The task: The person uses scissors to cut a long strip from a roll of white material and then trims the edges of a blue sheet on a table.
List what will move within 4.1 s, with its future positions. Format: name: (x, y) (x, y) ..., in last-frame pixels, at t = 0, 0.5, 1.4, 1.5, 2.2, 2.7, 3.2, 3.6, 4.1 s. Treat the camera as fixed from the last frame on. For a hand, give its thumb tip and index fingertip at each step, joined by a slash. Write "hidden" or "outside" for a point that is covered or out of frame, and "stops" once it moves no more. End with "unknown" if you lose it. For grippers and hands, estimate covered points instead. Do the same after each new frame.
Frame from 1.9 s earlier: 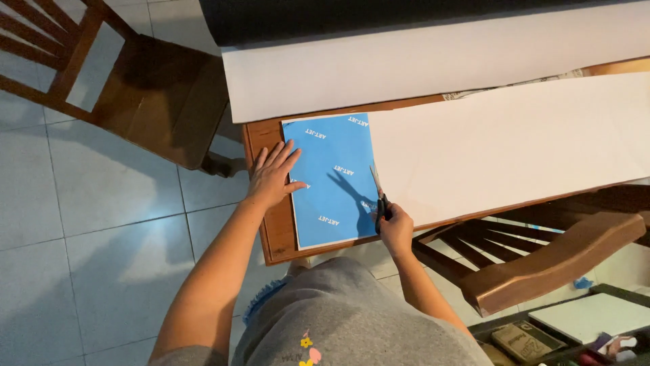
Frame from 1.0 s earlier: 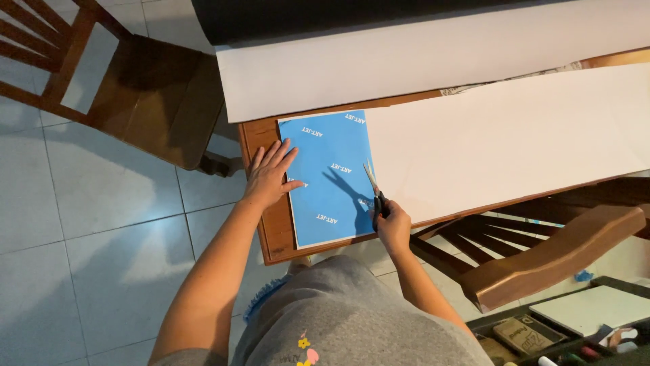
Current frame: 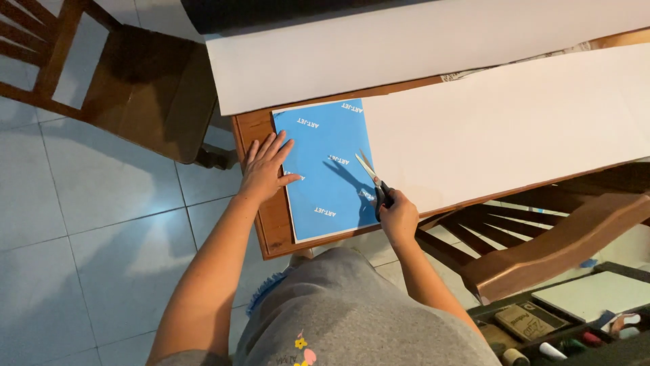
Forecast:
black-handled scissors: (378, 184) (378, 184) (401, 261) (399, 260) (385, 249) (384, 247) (387, 243) (385, 236) (384, 227)
left hand: (302, 176)/(293, 140) (303, 178)/(291, 142) (342, 210)/(347, 170) (342, 210)/(347, 169) (338, 212)/(342, 169) (337, 212)/(341, 169) (341, 211)/(344, 166) stops
right hand: (380, 204)/(386, 196) (382, 206)/(389, 196) (393, 276)/(397, 287) (391, 273)/(395, 286) (371, 261)/(380, 275) (369, 260)/(379, 274) (373, 260)/(386, 276) (371, 248)/(382, 266) (376, 239)/(381, 257)

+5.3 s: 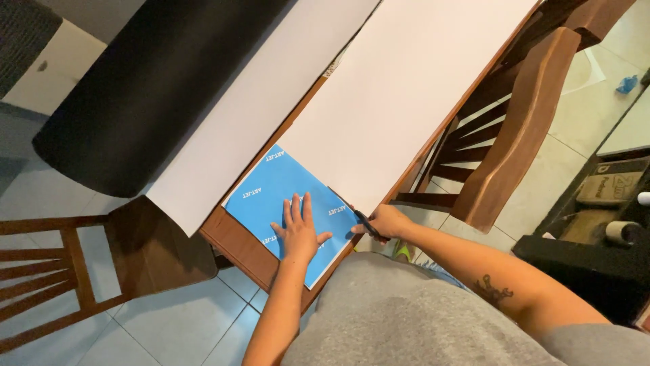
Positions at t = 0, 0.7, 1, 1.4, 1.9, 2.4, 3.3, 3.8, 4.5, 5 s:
black-handled scissors: (357, 213) (346, 205) (344, 204) (340, 200) (333, 194) (325, 188) (313, 179) (304, 172) (299, 166) (300, 163)
right hand: (352, 232)/(372, 236) (343, 221)/(361, 230) (339, 220)/(361, 228) (342, 215)/(350, 226) (339, 208)/(344, 220) (329, 200)/(336, 212) (313, 187)/(325, 201) (305, 181)/(316, 195) (302, 173)/(310, 187) (306, 178)/(318, 183)

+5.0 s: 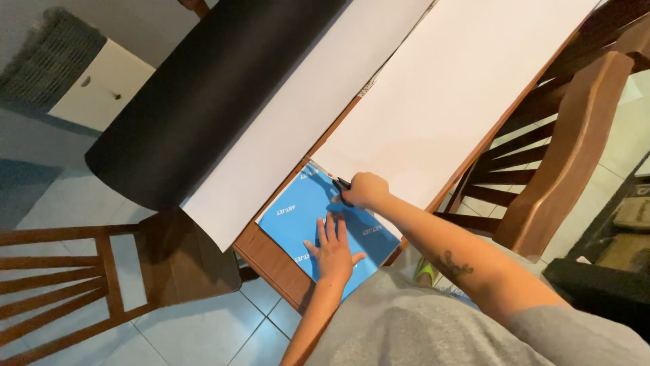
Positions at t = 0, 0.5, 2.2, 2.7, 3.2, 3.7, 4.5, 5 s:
black-handled scissors: (336, 181) (343, 222) outside outside outside (559, 227) (390, 188) (393, 196)
blue ART-JET sheet: (327, 229) (323, 234) hidden hidden (388, 162) (371, 178) (348, 217) (353, 219)
long white strip: (444, 98) (444, 98) (444, 98) (444, 98) (514, 50) (470, 74) (442, 100) (444, 100)
white rectangular cut piece: hidden hidden (549, 143) outside outside hidden hidden hidden
left hand: (364, 257)/(340, 220) (300, 257)/(283, 258) unknown
right hand: (342, 197)/(353, 202) (364, 228)/(361, 213) outside outside outside (532, 229)/(535, 221) (401, 207)/(400, 200) (405, 214)/(404, 207)

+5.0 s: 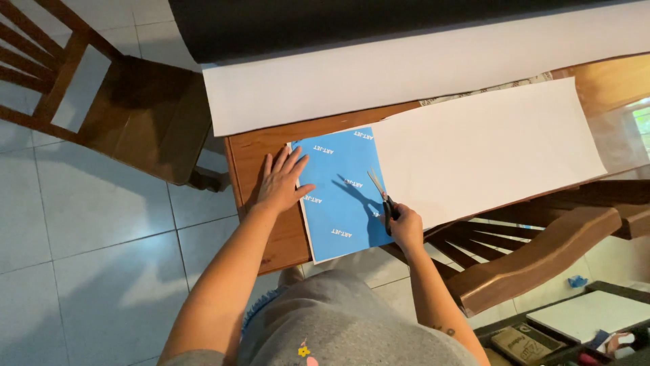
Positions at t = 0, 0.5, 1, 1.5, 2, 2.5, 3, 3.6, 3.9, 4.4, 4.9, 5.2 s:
black-handled scissors: (386, 199) (382, 201) (377, 203) (383, 193) (388, 180) (386, 180) (384, 181) (383, 182) (383, 180) (379, 180) (382, 190) (376, 189)
left hand: (317, 186)/(307, 157) (314, 190)/(304, 159) (314, 191)/(302, 159) (316, 189)/(304, 158) (314, 190)/(303, 159) (311, 189)/(300, 159) (312, 191)/(300, 160) (312, 190)/(298, 160) (313, 192)/(298, 160) (326, 193)/(322, 174) (360, 212)/(361, 188) (360, 211)/(362, 187)
right hand: (385, 220)/(387, 214) (383, 221)/(385, 212) (384, 222)/(383, 210) (386, 213)/(389, 204) (384, 200)/(390, 190) (382, 200)/(384, 192) (383, 200)/(385, 194) (376, 198)/(382, 196) (376, 197)/(382, 194) (379, 200)/(381, 192) (383, 208)/(384, 200) (380, 209)/(382, 201)

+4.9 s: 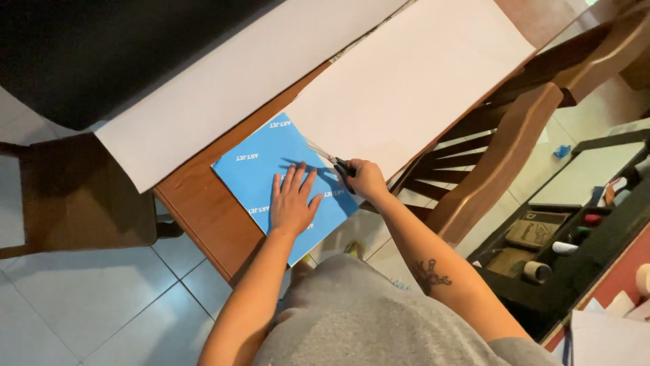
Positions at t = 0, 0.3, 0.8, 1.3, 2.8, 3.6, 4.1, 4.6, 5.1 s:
black-handled scissors: (337, 163) (330, 164) (327, 160) (330, 156) (331, 155) (324, 154) (346, 159) (383, 238) (384, 237)
right hand: (346, 179)/(344, 171) (343, 182)/(343, 173) (338, 179)/(341, 171) (339, 175)/(342, 170) (337, 176)/(341, 171) (331, 175)/(336, 169) (335, 182)/(346, 181) (378, 257)/(389, 263) (378, 255)/(389, 260)

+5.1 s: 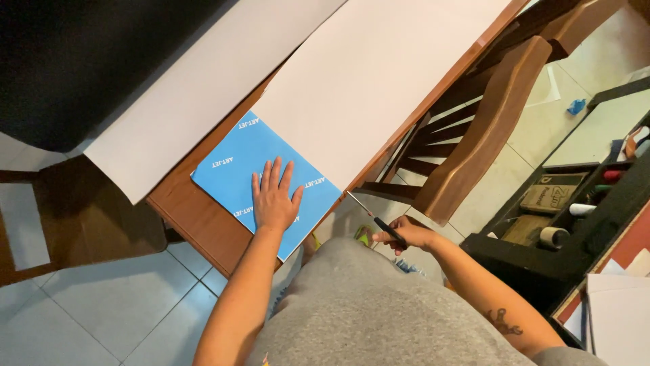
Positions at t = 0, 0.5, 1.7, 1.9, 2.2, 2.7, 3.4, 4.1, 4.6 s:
black-handled scissors: (378, 221) (363, 210) (362, 211) (358, 207) (355, 205) (347, 199) (337, 191) (329, 185) (324, 180)
right hand: (372, 240)/(385, 244) (360, 230)/(374, 231) (359, 233)/(374, 235) (356, 230)/(372, 232) (353, 227)/(369, 229) (344, 220)/(361, 222) (328, 209)/(347, 212) (319, 203)/(342, 206) (317, 195)/(337, 203)

